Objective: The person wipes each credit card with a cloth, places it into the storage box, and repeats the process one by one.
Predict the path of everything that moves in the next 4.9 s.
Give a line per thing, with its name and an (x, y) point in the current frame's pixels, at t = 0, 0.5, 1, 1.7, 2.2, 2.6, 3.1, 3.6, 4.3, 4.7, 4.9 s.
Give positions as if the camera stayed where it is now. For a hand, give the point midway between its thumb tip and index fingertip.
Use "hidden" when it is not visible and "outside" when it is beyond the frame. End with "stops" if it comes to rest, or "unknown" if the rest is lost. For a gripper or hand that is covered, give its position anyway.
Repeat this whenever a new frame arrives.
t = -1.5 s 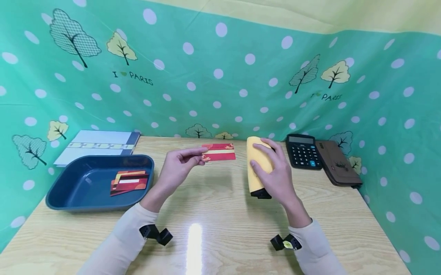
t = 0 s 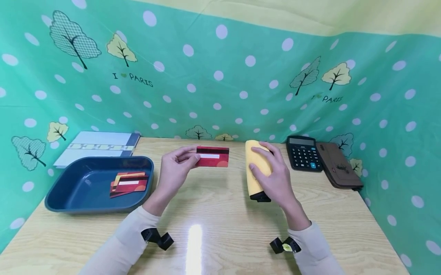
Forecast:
red credit card: (212, 157) (217, 157) (221, 160) (224, 165) (225, 165) (225, 165) (225, 164) (206, 161) (140, 164) (127, 171) (129, 177)
folded yellow and black cloth: (258, 170) (255, 173) (249, 176) (239, 182) (235, 184) (236, 184) (249, 175) (255, 172) stops
left hand: (196, 152) (200, 154) (205, 157) (212, 163) (214, 164) (214, 164) (212, 162) (187, 157) (118, 156) (107, 164) (113, 167)
right hand: (249, 158) (246, 160) (238, 164) (227, 171) (223, 174) (224, 174) (239, 163) (246, 159) stops

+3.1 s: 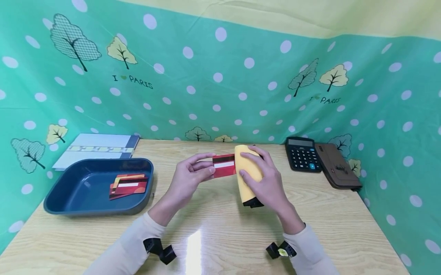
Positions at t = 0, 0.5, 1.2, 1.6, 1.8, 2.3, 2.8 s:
red credit card: (225, 165) (205, 162) (140, 165) (127, 172) (129, 178) (128, 181) (131, 185)
folded yellow and black cloth: (249, 176) (255, 173) (256, 172) (256, 172) (257, 172) (260, 173) (275, 182)
left hand: (211, 162) (187, 158) (118, 157) (107, 165) (112, 168) (115, 171) (116, 163)
right hand: (239, 163) (246, 160) (247, 160) (247, 159) (248, 159) (252, 160) (265, 168)

